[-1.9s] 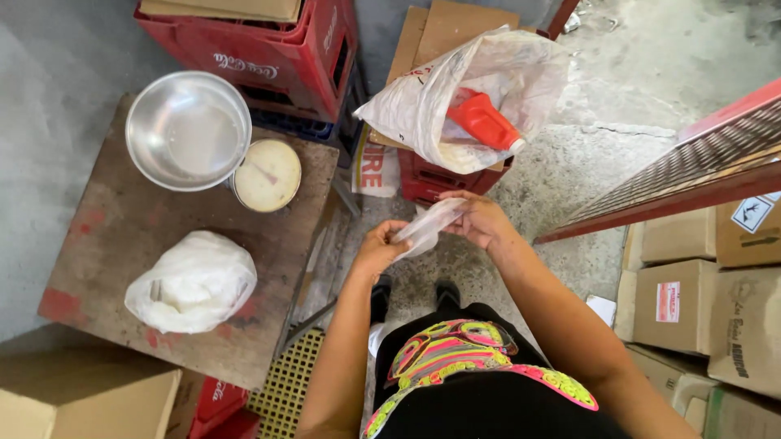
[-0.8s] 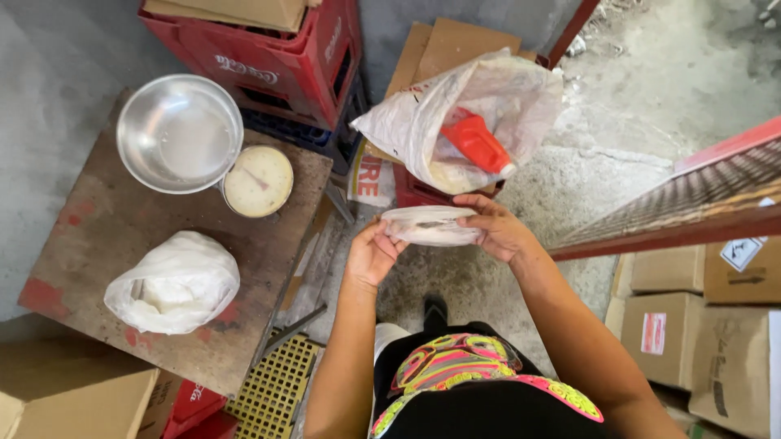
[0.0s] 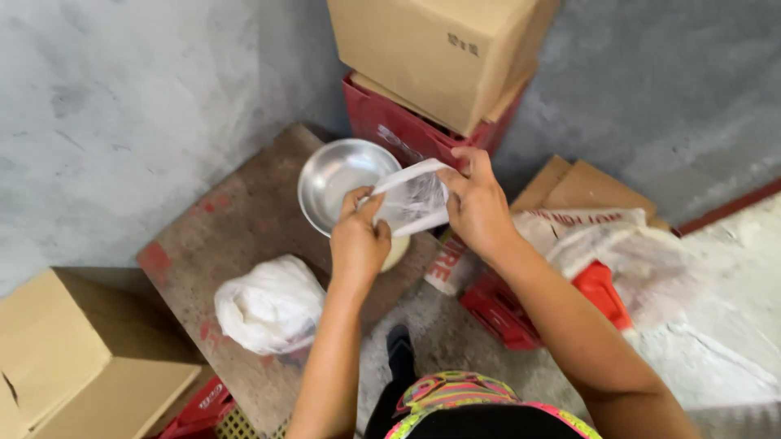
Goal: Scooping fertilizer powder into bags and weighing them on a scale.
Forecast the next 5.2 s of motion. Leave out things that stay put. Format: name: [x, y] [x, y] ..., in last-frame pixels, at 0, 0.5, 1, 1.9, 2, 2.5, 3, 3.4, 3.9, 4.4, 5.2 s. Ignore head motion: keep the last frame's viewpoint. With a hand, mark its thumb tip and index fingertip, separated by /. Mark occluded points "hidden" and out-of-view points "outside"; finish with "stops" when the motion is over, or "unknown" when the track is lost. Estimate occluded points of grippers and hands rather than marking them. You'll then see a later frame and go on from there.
small clear plastic bag: [412, 199] [348, 185] [351, 189] [403, 157] stops
red plastic scoop: [600, 293] [600, 293] [600, 293] [620, 265] [611, 267] [590, 266] [587, 253] [600, 248] [596, 246] [600, 254] [588, 253]
white woven fertilizer sack: [616, 259] [616, 259] [616, 259] [616, 259] [616, 259] [620, 242] [630, 232] [628, 223] [627, 221] [627, 223] [621, 225]
left hand: [380, 221]/[381, 194] [326, 203]/[316, 179] [345, 213]/[322, 188] [547, 231]/[543, 194] [578, 246]/[570, 201] [576, 223]/[574, 192] [589, 200]/[588, 177] [598, 199]/[600, 174] [601, 200]/[600, 177] [598, 205]/[600, 181] [596, 210]/[595, 186]
right hand: [453, 198]/[435, 177] [385, 177]/[361, 151] [388, 184]/[354, 165] [613, 271]/[614, 252] [632, 282]/[638, 265] [616, 270]/[629, 254] [611, 255]/[622, 239] [616, 249]/[631, 234] [620, 247]/[631, 231] [622, 259]/[630, 242] [611, 257]/[625, 240]

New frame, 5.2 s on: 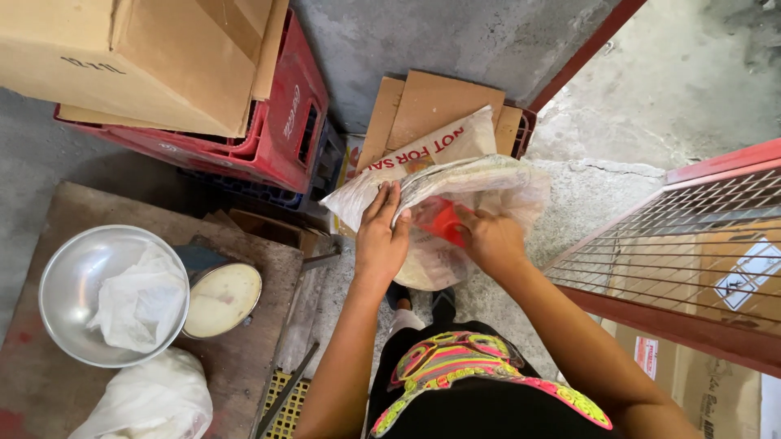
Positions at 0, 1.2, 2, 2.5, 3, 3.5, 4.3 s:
small clear plastic bag: [139, 302] [139, 302] [139, 302] [156, 330] [117, 346] [45, 372] [45, 372]
red plastic scoop: [442, 221] [479, 275] [417, 331] [193, 386] [105, 363] [215, 331] [479, 279]
white woven fertilizer sack: [442, 205] [442, 231] [406, 270] [406, 270] [406, 270] [406, 270] [392, 244]
left hand: [408, 211]/[396, 182] [390, 286]/[368, 256] [173, 438]/[149, 420] [130, 372]/[111, 361] [99, 370]/[78, 346] [76, 388]/[38, 369] [358, 264]/[325, 234]
right hand: [454, 232]/[458, 207] [510, 289]/[512, 262] [466, 339]/[468, 308] [229, 376]/[201, 341] [126, 365]/[103, 354] [247, 332]/[231, 299] [507, 291]/[512, 263]

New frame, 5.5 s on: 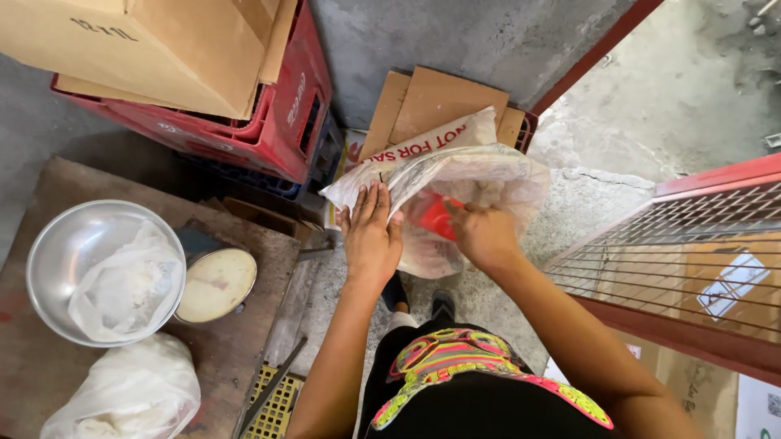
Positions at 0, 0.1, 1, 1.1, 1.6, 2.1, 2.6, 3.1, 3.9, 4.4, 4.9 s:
small clear plastic bag: [124, 287] [124, 287] [124, 287] [124, 287] [124, 287] [124, 287] [124, 287] [124, 287] [161, 276] [105, 251] [105, 251]
red plastic scoop: [437, 215] [424, 221] [423, 218] [428, 220] [457, 250] [475, 279] [458, 293] [257, 299] [171, 292] [400, 253] [500, 243]
white woven fertilizer sack: [442, 195] [440, 196] [433, 190] [433, 189] [446, 210] [436, 225] [436, 225] [436, 225] [436, 225] [436, 225] [424, 203]
left hand: [399, 217]/[383, 185] [400, 218]/[383, 187] [398, 224]/[381, 191] [398, 226]/[380, 192] [399, 251]/[375, 219] [385, 318]/[356, 290] [320, 358]/[282, 337] [145, 350]/[111, 333] [146, 318]/[110, 292] [264, 284]/[241, 257] [383, 207]/[357, 181]
right hand: [458, 224]/[449, 200] [446, 227]/[438, 203] [437, 223]/[436, 203] [445, 226]/[444, 206] [478, 260]/[477, 236] [508, 292]/[509, 267] [504, 305]/[507, 277] [298, 288]/[278, 255] [214, 291]/[186, 277] [445, 265]/[449, 234] [527, 247]/[532, 223]

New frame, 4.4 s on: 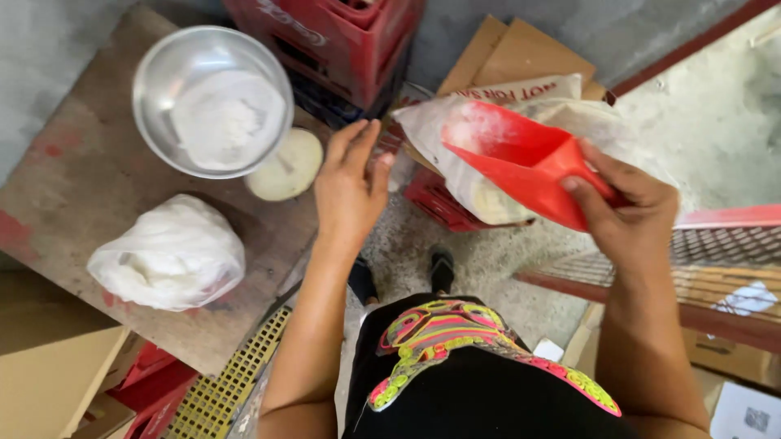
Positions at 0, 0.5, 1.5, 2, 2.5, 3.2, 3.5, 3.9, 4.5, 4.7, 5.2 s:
small clear plastic bag: [227, 118] [227, 118] [227, 118] [227, 118] [227, 118] [227, 118] [227, 118] [227, 118] [227, 118] [257, 131] [252, 126]
red plastic scoop: [522, 161] [592, 198] [558, 150] [534, 146] [538, 142] [506, 147] [534, 159] [561, 187] [410, 113] [321, 97] [258, 100]
white woven fertilizer sack: [531, 140] [525, 142] [537, 117] [536, 123] [531, 121] [527, 126] [526, 127] [525, 132] [536, 131] stops
left hand: [384, 155]/[373, 119] [480, 138]/[462, 106] [484, 128]/[468, 101] [482, 132]/[467, 106] [485, 134]/[469, 106] [484, 135]/[469, 107] [481, 139]/[465, 110] [466, 144]/[448, 115] [254, 146]/[233, 119] [240, 155]/[228, 131] [238, 147]/[224, 109]
right hand: [568, 180]/[586, 148] [621, 207]/[632, 185] [577, 152]/[572, 135] [548, 147]/[545, 126] [559, 148]/[552, 133] [520, 159]/[521, 137] [553, 171]/[555, 149] [598, 195]/[595, 166] [452, 107]/[439, 70] [361, 86]/[339, 53] [282, 94]/[261, 82]

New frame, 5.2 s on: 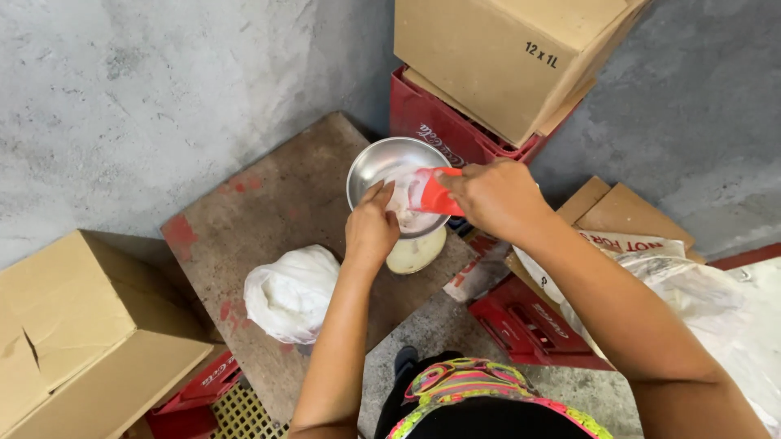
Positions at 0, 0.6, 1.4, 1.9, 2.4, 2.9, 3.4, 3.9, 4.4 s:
small clear plastic bag: [405, 201] [381, 158] stops
red plastic scoop: [434, 191] [509, 215] [743, 341] [640, 285] [644, 275] [623, 267] [627, 268] [618, 269] [631, 281]
white woven fertilizer sack: [659, 299] [659, 299] [658, 271] [657, 264] [665, 257] [674, 252] stops
left hand: [388, 214]/[392, 182] [414, 213]/[410, 184] [599, 269]/[595, 241] [606, 254]/[599, 228] [613, 251]/[605, 227] [618, 249]/[611, 226] [616, 248]/[607, 226] stops
right hand: [457, 195]/[442, 179] [545, 230]/[552, 201] outside [657, 297]/[662, 278] [658, 289]/[661, 273] [635, 282]/[640, 267] [641, 281]/[645, 264] [625, 285]/[633, 269] [647, 298]/[658, 284]

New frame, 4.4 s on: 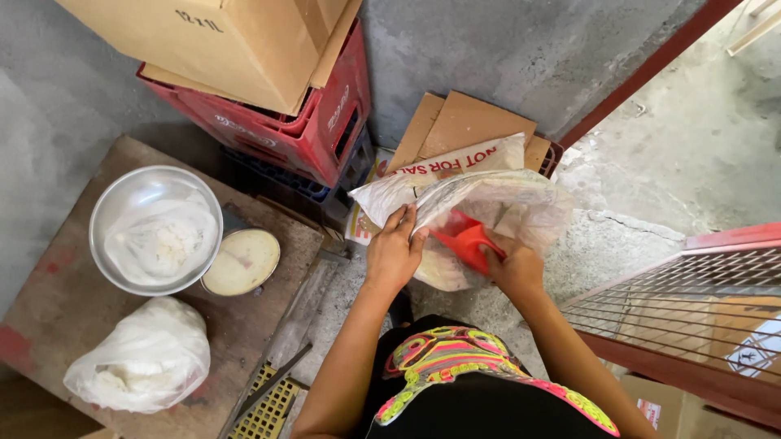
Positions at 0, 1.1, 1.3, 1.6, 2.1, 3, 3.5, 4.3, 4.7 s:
small clear plastic bag: [160, 240] [160, 240] [160, 240] [179, 275] [177, 266] [137, 245] stops
red plastic scoop: [465, 239] [360, 318] [283, 307] [183, 283] [167, 275] [495, 254] [490, 229] [449, 228] [478, 236]
white woven fertilizer sack: [464, 210] [425, 286] [425, 286] [425, 286] [425, 286] [446, 245] [462, 220] [453, 224] [450, 222]
left hand: [424, 232]/[412, 207] [274, 341]/[245, 324] [201, 359]/[168, 346] [165, 333]/[137, 317] [166, 327]/[137, 315] [400, 289]/[363, 283] [400, 247]/[388, 252] [409, 271]/[392, 264] [410, 272]/[394, 266]
right hand: [483, 250]/[486, 230] [401, 312]/[385, 283] [316, 294]/[297, 267] [215, 276]/[186, 269] [201, 262]/[174, 247] [515, 239]/[496, 218] [503, 222]/[495, 202] [471, 229]/[464, 211] [494, 233]/[484, 217]

